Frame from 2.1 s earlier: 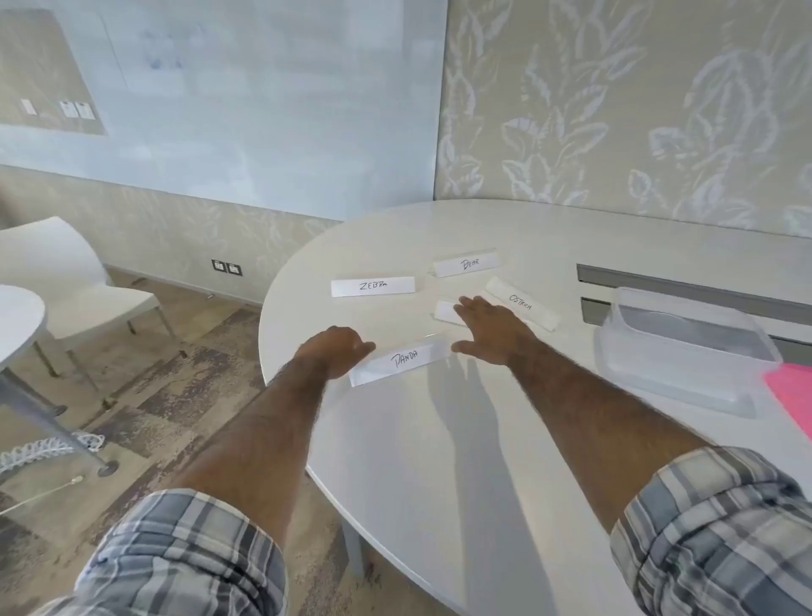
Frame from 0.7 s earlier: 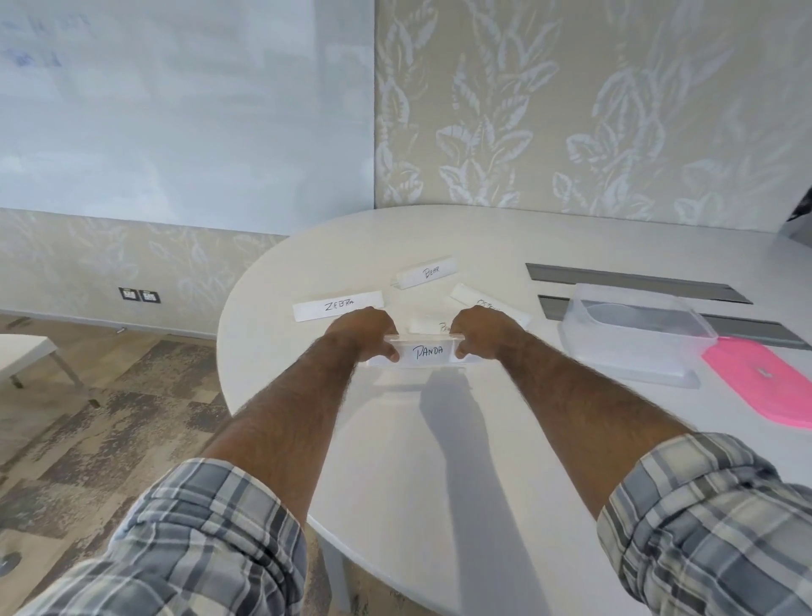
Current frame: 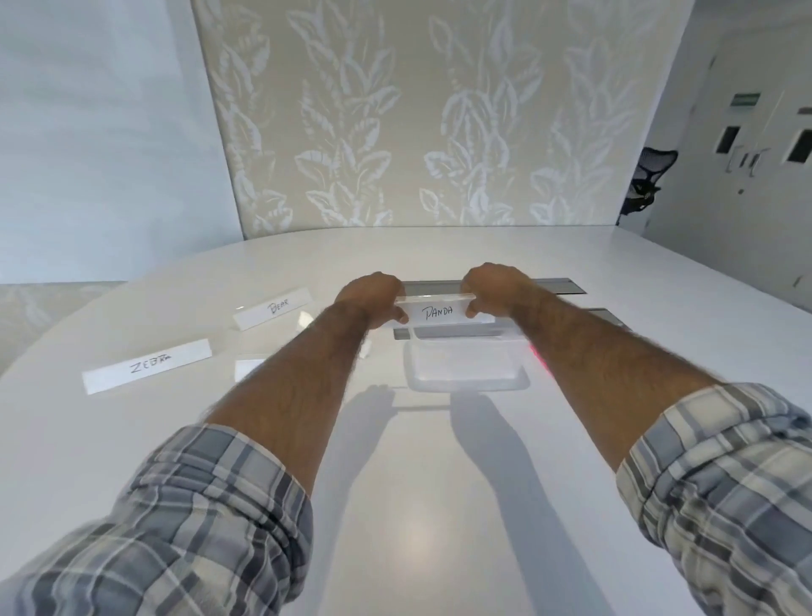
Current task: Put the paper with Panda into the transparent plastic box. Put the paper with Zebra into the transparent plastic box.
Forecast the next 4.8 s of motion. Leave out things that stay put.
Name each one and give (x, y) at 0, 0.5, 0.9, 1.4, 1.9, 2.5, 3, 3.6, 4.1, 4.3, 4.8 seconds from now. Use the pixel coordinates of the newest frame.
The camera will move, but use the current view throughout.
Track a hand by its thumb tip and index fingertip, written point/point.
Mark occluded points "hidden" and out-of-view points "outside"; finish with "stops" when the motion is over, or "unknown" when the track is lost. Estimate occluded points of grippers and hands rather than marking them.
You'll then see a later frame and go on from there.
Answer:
white name card labeled Panda: (438, 311) (472, 325) (467, 345) (475, 356) (471, 360) stops
left hand: (405, 321)/(402, 299) (442, 330)/(435, 311) (435, 339)/(432, 332) (444, 356)/(443, 344) (436, 356)/(436, 348) (429, 307)/(428, 301) (268, 303)/(264, 291) (65, 326)/(69, 295) (81, 349)/(86, 322) (89, 352)/(98, 330) (113, 373)/(112, 358)
right hand: (472, 316)/(467, 295) (502, 326)/(496, 308) (496, 339)/(492, 329) (502, 342)/(506, 334) (502, 357)/(507, 343) (484, 314)/(492, 313) (360, 298)/(369, 275) (199, 306)/(213, 283) (172, 320)/(188, 301) (174, 332)/(189, 311) (187, 351)/(186, 341)

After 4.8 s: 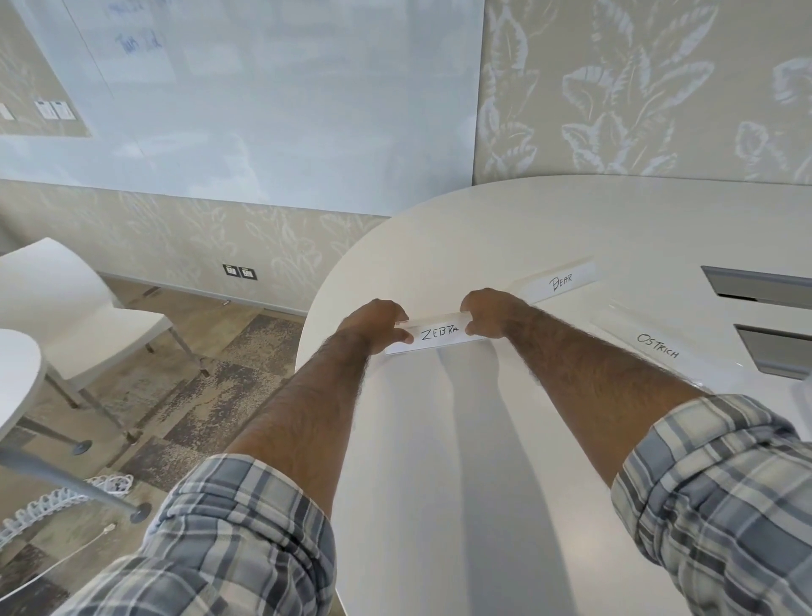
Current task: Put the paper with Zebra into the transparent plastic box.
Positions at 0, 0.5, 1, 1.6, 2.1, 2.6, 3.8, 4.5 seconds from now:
white name card labeled Zebra: (436, 333) (444, 339) (474, 328) (672, 323) outside outside outside outside
left hand: (409, 339)/(402, 319) (413, 346)/(410, 327) (444, 334)/(439, 314) (642, 332)/(631, 309) outside outside outside outside
right hand: (477, 328)/(470, 313) (477, 341)/(473, 321) (514, 329)/(510, 307) (733, 330)/(723, 300) outside outside outside outside

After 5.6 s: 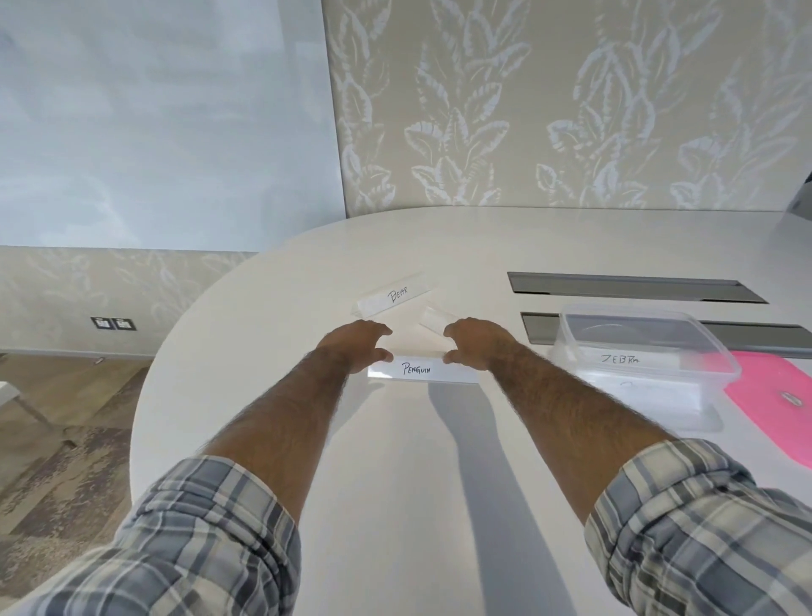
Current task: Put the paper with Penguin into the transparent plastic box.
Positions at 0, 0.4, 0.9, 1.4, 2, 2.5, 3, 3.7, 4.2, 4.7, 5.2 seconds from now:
white name card labeled Penguin: (421, 368) (421, 370) (426, 375) (459, 358) (575, 327) (675, 336) (667, 350) (665, 379) (669, 386) (665, 390) (652, 387)
left hand: (390, 356)/(389, 331) (396, 370)/(395, 351) (392, 376)/(396, 358) (425, 358)/(426, 342) (533, 328)/(532, 309) (622, 328)/(618, 309) (614, 336)/(609, 326) (606, 361)/(600, 349) (603, 369)/(597, 361) (601, 362)/(595, 364) (584, 312)/(565, 306)
right hand: (447, 359)/(453, 338) (450, 373)/(454, 354) (459, 379)/(462, 358) (497, 360)/(498, 338) (612, 333)/(611, 305) (708, 343)/(702, 314) (696, 352)/(687, 324) (690, 366)/(714, 365) (688, 373)/(714, 360) (693, 373)/(702, 368) (652, 325)/(655, 317)

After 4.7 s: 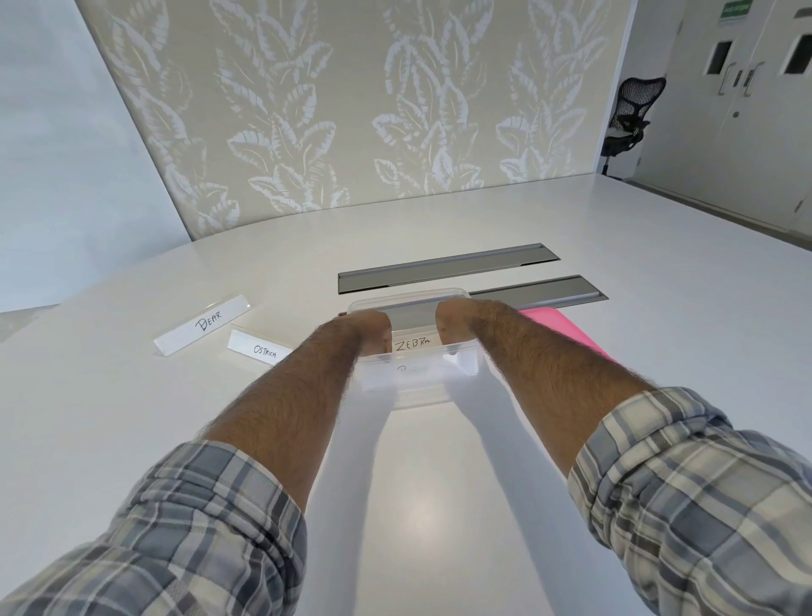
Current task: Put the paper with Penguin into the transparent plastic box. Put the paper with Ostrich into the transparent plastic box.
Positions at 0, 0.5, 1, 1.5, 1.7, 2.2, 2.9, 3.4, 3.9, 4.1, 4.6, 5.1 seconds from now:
white name card labeled Ostrich: (263, 351) (263, 351) (263, 351) (263, 351) (263, 351) (263, 352) (259, 360) (239, 355) (203, 335) (192, 328) (237, 295) (326, 282)
left hand: (379, 352)/(379, 354) (335, 310)/(331, 306) (218, 325)/(210, 296) (221, 344)/(227, 312) (223, 339)/(233, 311) (243, 346)/(258, 316) (233, 362)/(251, 340) (209, 359)/(228, 339) (164, 344)/(184, 324) (150, 336)/(170, 314) (194, 308)/(207, 281) (289, 294)/(300, 272)
right hand: (454, 344)/(460, 338) (401, 309)/(411, 300) (301, 320)/(309, 276) (293, 341)/(308, 319) (292, 346)/(306, 327) (286, 355)/(303, 340) (281, 368)/(292, 346) (266, 360)/(276, 337) (240, 339)/(246, 312) (233, 329)/(236, 301) (280, 297)/(278, 264) (371, 284)/(368, 258)

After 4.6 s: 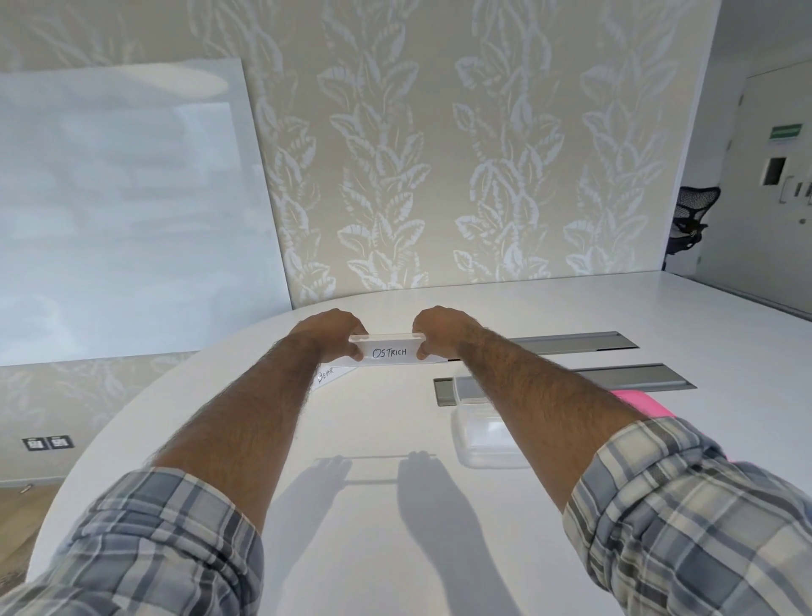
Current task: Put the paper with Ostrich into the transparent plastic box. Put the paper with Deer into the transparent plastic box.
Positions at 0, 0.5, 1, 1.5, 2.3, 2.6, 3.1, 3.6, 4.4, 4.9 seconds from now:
white name card labeled Ostrich: (390, 351) (457, 346) (507, 360) (511, 379) (512, 402) (513, 406) stops
left hand: (357, 357)/(365, 339) (428, 354)/(434, 337) (476, 364)/(477, 347) (479, 381)/(483, 364) (481, 400)/(485, 386) (481, 404)/(485, 390) (481, 377)/(483, 375) (384, 357)/(374, 334) (278, 369)/(276, 349) (290, 379)/(286, 370)
right hand: (422, 355)/(418, 330) (494, 351)/(489, 330) (539, 364)/(532, 342) (542, 382)/(532, 360) (542, 403)/(533, 382) (544, 406)/(535, 387) (526, 388)/(530, 379) (442, 354)/(456, 343) (335, 327)/(350, 310) (348, 354)/(345, 341)

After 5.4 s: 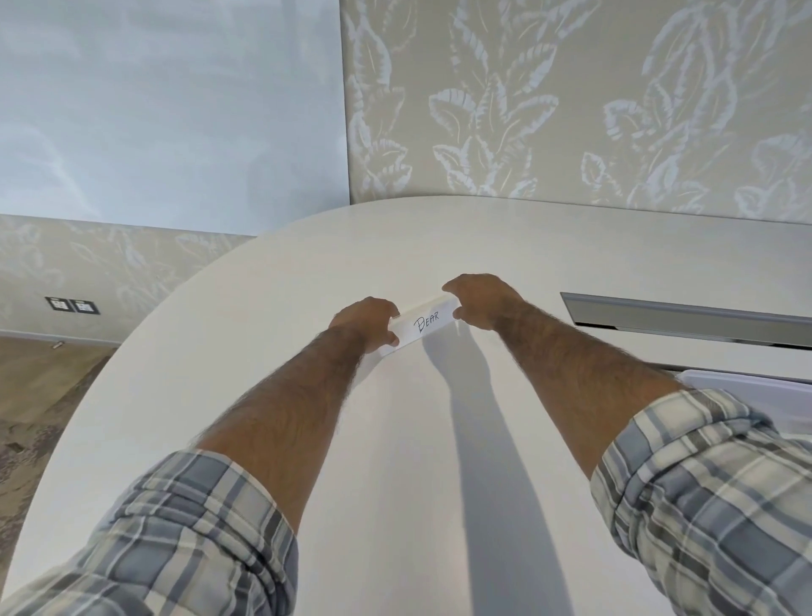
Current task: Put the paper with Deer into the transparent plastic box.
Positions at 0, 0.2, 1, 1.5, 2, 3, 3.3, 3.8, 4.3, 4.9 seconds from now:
white name card labeled Bear: (422, 321) (420, 327) (424, 348) (479, 338) (679, 338) outside outside outside (787, 445) (807, 462)
left hand: (396, 340)/(396, 316) (386, 342)/(394, 317) (387, 355)/(389, 334) (438, 345)/(439, 316) (621, 346)/(615, 309) outside/(802, 401) (797, 439)/(780, 394) (747, 429)/(736, 393) (724, 431)/(714, 397) (758, 428)/(738, 400)
right hand: (459, 309)/(448, 285) (456, 318)/(443, 287) (463, 343)/(454, 328) (529, 334)/(518, 313) (748, 343)/(727, 316) outside outside outside outside outside

